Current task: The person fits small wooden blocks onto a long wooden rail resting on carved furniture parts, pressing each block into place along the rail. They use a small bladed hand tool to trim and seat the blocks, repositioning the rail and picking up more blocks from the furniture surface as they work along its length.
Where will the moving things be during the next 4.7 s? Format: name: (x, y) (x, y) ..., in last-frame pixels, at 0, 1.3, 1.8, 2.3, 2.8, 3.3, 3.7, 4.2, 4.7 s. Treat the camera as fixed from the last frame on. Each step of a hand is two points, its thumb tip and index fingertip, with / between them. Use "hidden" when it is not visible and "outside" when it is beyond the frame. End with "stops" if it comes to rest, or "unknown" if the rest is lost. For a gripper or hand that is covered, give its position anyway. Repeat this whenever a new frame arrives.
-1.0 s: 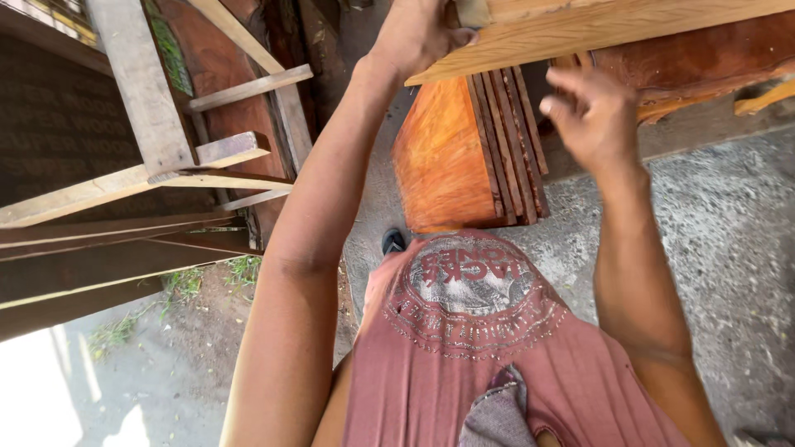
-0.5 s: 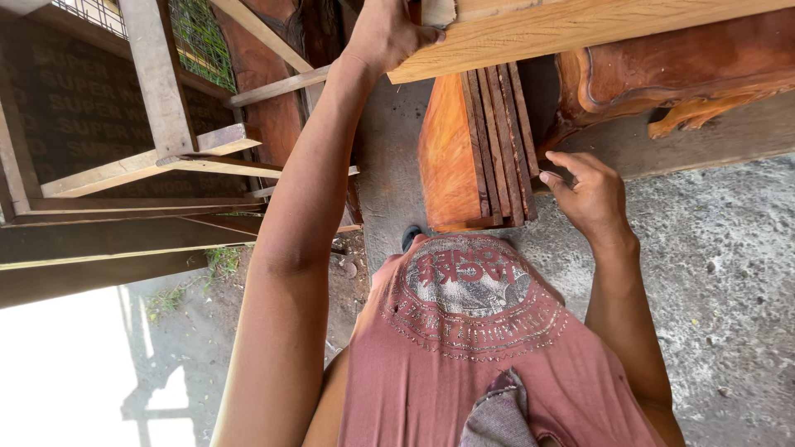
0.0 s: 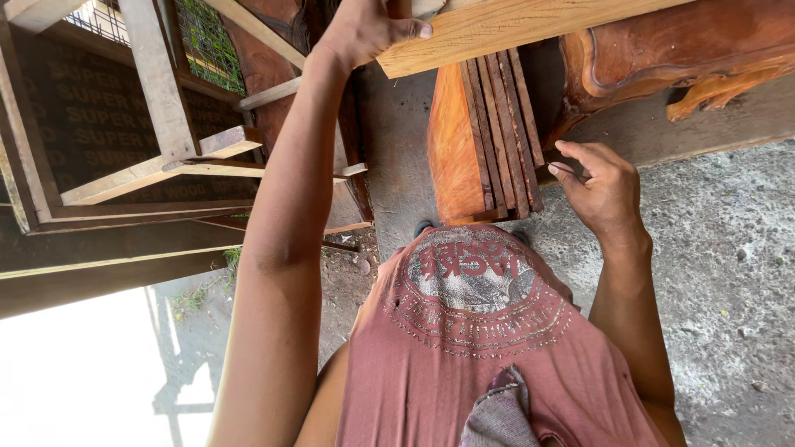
small pale wooden block: hidden (591, 202) (738, 374) outside outside outside outside outside outside
flat metal blade tool: (565, 170) (619, 330) (762, 437) outside outside outside outside outside outside
right hand: (553, 168)/(561, 142) (620, 358)/(626, 341) outside outside outside outside outside outside outside

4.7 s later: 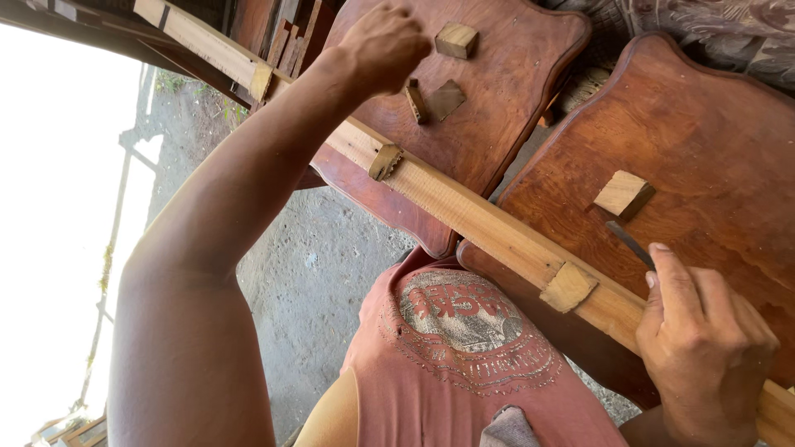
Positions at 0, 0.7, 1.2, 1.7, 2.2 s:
flat metal blade tool: (631, 245) (744, 272) (615, 175) (518, 63) (319, 37)
small wooden wedge block: hidden hidden (312, 43) (190, 111) (205, 9)
left hand: (397, 67)/(413, 61) (398, 78)/(409, 79) (324, 60)/(317, 50) (207, 117)/(198, 103) (214, 21)/(202, 16)
right hand: (655, 271)/(661, 253) (762, 303)/(766, 281) (619, 191)/(625, 144) (507, 89)/(525, 51) (322, 55)/(322, 27)

